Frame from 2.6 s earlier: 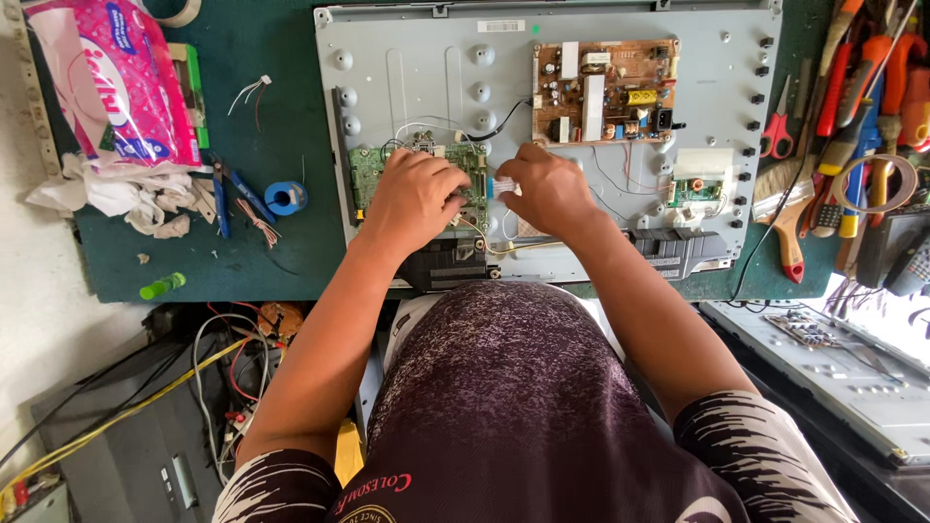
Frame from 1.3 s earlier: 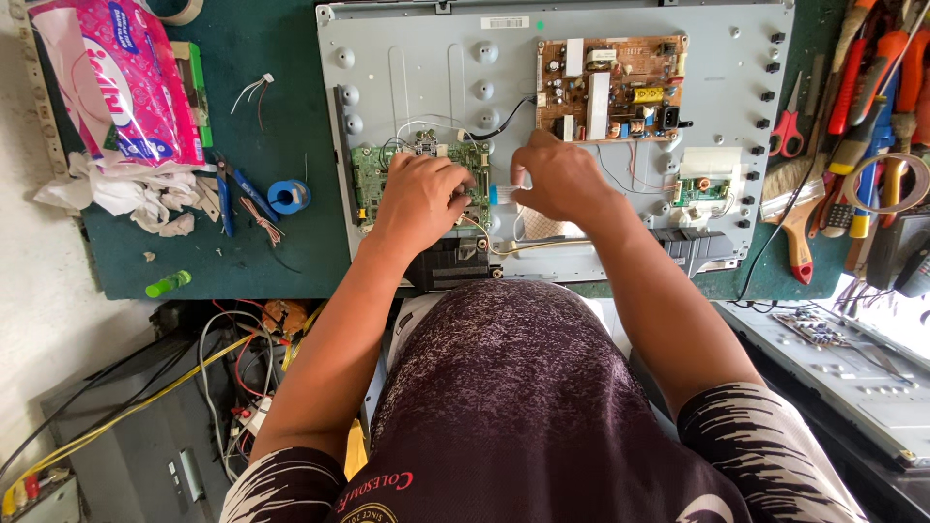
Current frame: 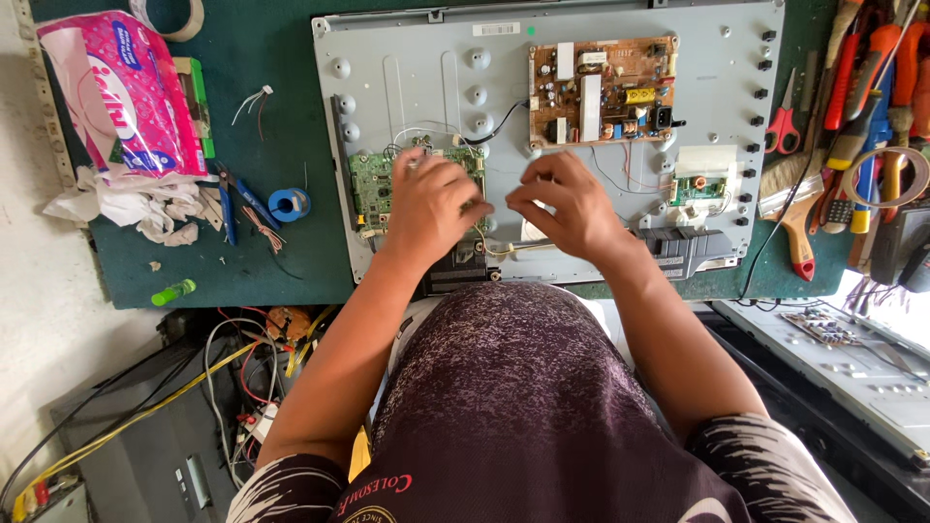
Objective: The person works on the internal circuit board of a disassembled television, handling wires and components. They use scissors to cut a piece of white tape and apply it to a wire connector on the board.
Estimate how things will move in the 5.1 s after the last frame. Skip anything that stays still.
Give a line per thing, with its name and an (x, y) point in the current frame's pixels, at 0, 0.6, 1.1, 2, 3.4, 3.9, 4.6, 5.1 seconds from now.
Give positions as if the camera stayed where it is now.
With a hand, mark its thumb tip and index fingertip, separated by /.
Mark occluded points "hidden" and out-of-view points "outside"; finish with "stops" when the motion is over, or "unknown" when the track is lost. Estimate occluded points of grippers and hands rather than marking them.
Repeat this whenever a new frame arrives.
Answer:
flat white ribbon cable with blue end: (532, 221) (571, 254) (581, 267) (543, 261) (518, 209) (506, 189) stops
left hand: (491, 202)/(474, 206) (540, 263)/(542, 271) (560, 289)/(549, 307) (542, 280)/(525, 282) (497, 207)/(472, 225) (471, 208)/(470, 200) (470, 210)/(478, 196) (471, 209)/(480, 195)
right hand: (512, 200)/(515, 197) (565, 271)/(564, 266) (590, 289)/(584, 286) (549, 256)/(555, 260) (505, 212)/(503, 194) (501, 193)/(501, 173) stops

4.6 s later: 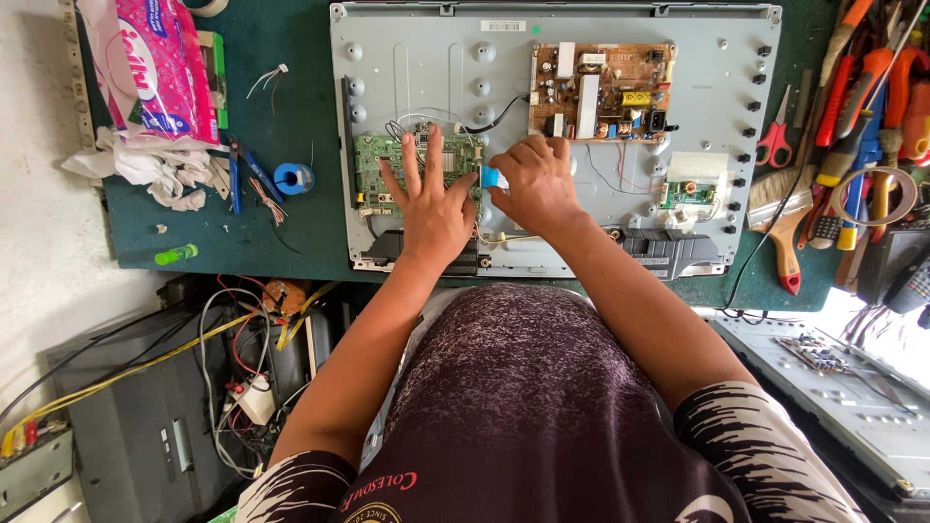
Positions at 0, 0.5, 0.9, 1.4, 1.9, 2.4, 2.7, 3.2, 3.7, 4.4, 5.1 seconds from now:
black cable with white connector: (501, 115) (501, 115) (501, 115) (501, 115) (501, 115) (501, 115) (501, 115) (491, 104) (502, 146) (519, 115) (518, 117)
left hand: (465, 195)/(474, 183) (466, 195)/(476, 182) (466, 195)/(475, 182) (472, 202)/(479, 190) (481, 213)/(484, 186) (480, 203)/(480, 179) (428, 199)/(423, 173) (376, 224)/(377, 210) (463, 162)/(469, 135) (440, 124)/(439, 103) (329, 166)/(320, 151)
right hand: (494, 184)/(494, 165) (493, 184)/(493, 166) (492, 183)/(490, 166) (492, 184)/(490, 166) (492, 186)/(490, 167) (493, 187)/(492, 166) (499, 163)/(497, 149) (488, 115)/(486, 101) (507, 150)/(500, 145) (495, 154)/(494, 150) (495, 157)/(493, 154)

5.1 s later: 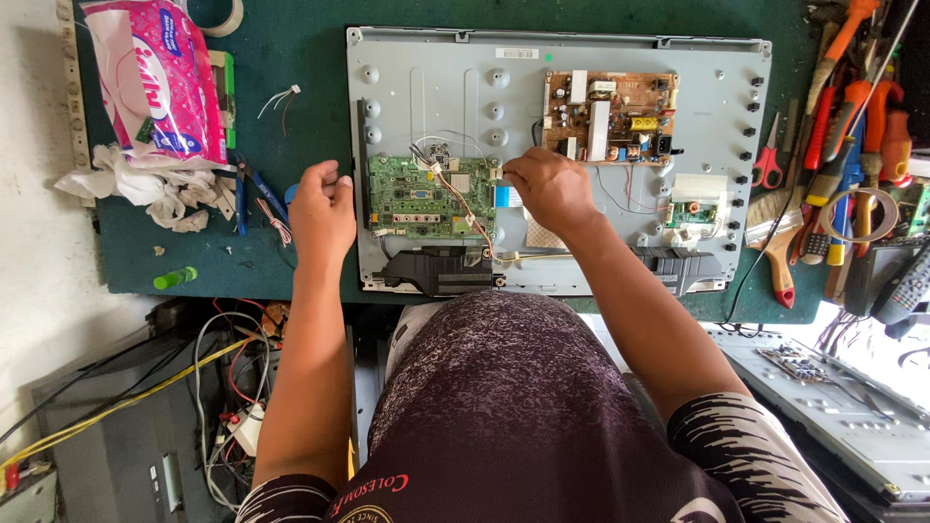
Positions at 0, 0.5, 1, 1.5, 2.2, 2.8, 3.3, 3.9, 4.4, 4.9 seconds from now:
black cable with white connector: (533, 138) (535, 139) (534, 139) (533, 138) (530, 157) stops
multicoloured speaker wires with white plug: (461, 200) (461, 200) (461, 200) (461, 200) (467, 214) (496, 201) (497, 201) (499, 204) stops
left hand: (345, 185)/(335, 170) (352, 173)/(346, 162) (353, 172)/(350, 161) (349, 172)/(354, 165) (448, 189)/(437, 183) (483, 180)/(482, 176) (445, 167)/(454, 145) (458, 173)/(468, 158) (463, 173)/(463, 173) (461, 184)/(458, 184)
right hand: (510, 177)/(509, 174) (510, 178)/(510, 175) (509, 174)/(508, 173) (505, 173)/(504, 172) (497, 205)/(494, 198) (501, 226)/(506, 223) (508, 231)/(514, 228) stops

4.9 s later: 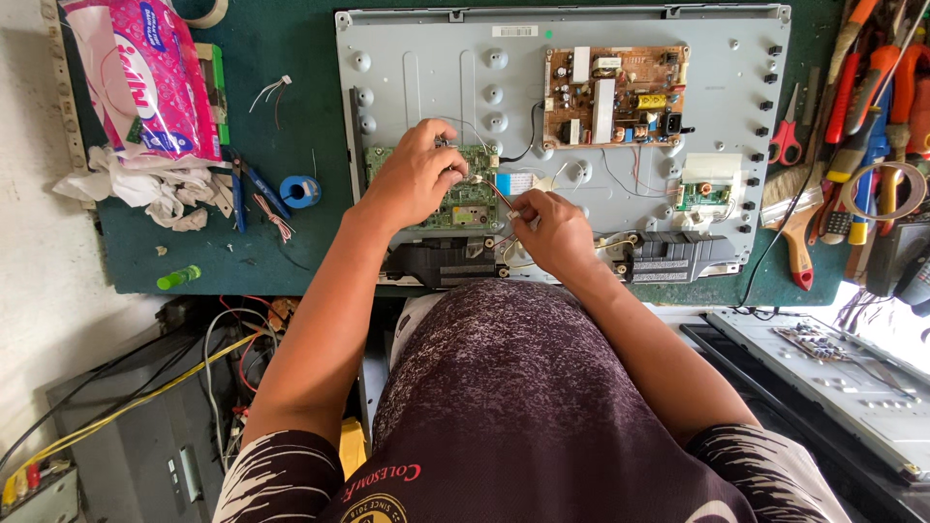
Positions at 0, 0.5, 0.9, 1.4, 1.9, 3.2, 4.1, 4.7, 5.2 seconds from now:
pink tissue pack: (145, 81) (145, 81) (145, 81) (145, 81) (145, 81) (145, 81) (69, 57) (56, 89) hidden
left hand: (458, 173)/(456, 173) (457, 188)/(451, 179) (453, 184)/(449, 182) (452, 184)/(449, 188) (455, 171)/(462, 159) (279, 200)/(297, 205) (142, 118)/(1, 122) (54, 104)/outside unknown
right hand: (516, 222)/(518, 210) (516, 221)/(521, 216) (515, 221)/(519, 211) (516, 219)/(519, 214) (515, 220)/(518, 214) (545, 243)/(553, 238) (615, 293)/(617, 289) (632, 343)/(641, 349) (629, 370)/(626, 361)

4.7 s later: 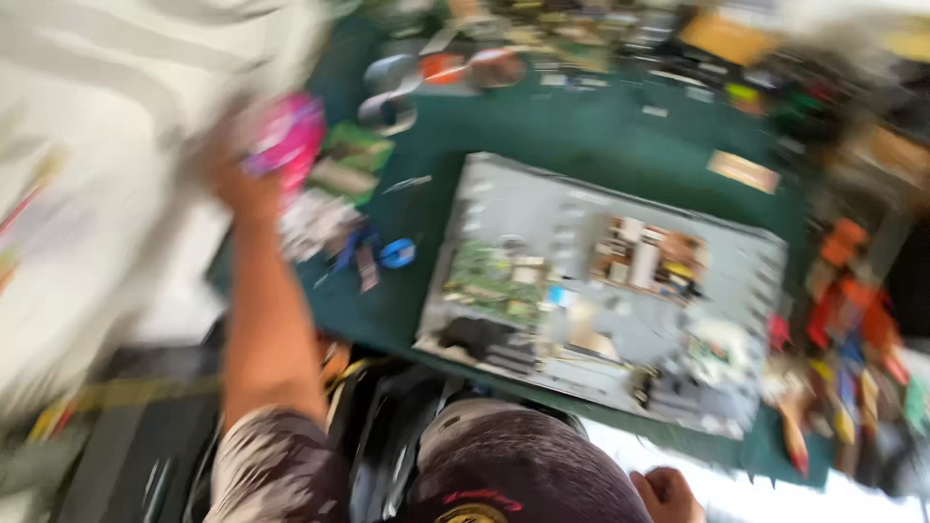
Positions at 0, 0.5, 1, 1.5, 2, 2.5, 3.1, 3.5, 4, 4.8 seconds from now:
pink tissue pack: (283, 138) hidden hidden hidden (318, 165) stops
roll of cream masking tape: (852, 389) (852, 389) (852, 389) (865, 391) (727, 433) (698, 437) (693, 446) (727, 451) (722, 449) (718, 461)
right hand: (633, 475)/(641, 485) (626, 508)/(623, 498) (814, 455)/(806, 453) (908, 414)/(902, 421) (803, 435)/(799, 424) (746, 481)/(762, 471) (736, 485)/(758, 481) (779, 490)/(814, 487) (774, 480)/(796, 479) (763, 466)/(764, 462)

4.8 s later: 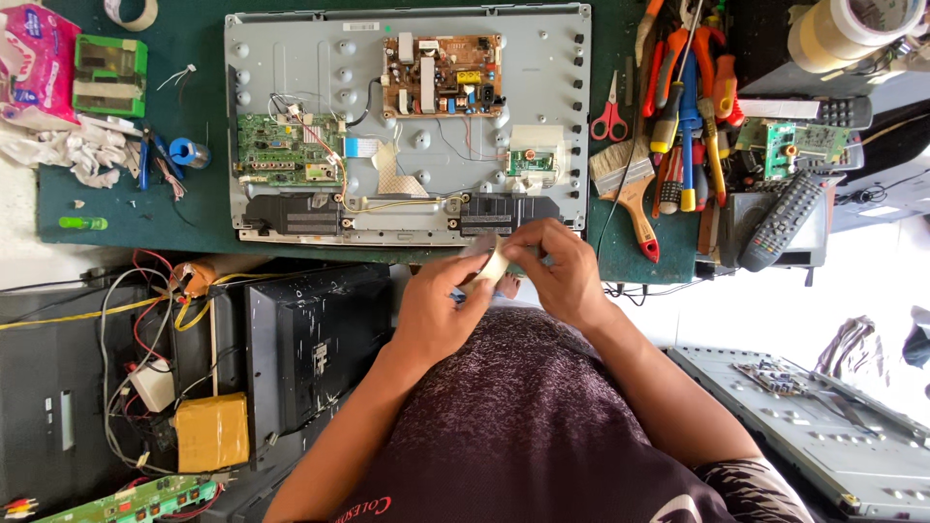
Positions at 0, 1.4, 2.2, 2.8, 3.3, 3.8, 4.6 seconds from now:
roll of cream masking tape: (485, 263) (454, 270) (373, 288) (364, 295) (388, 298) (417, 297) (423, 284)
left hand: (494, 282)/(490, 262) (466, 279)/(467, 258) (377, 267)/(370, 250) (364, 272)/(358, 255) (381, 280)/(377, 258) (416, 282)/(412, 258) (433, 281)/(416, 245)
right hand: (506, 250)/(507, 246) (512, 230)/(518, 184) (657, 122)/(654, 97) (739, 118)/(749, 110) (769, 143)/(773, 142) (734, 126)/(752, 116) (595, 280)/(598, 256)

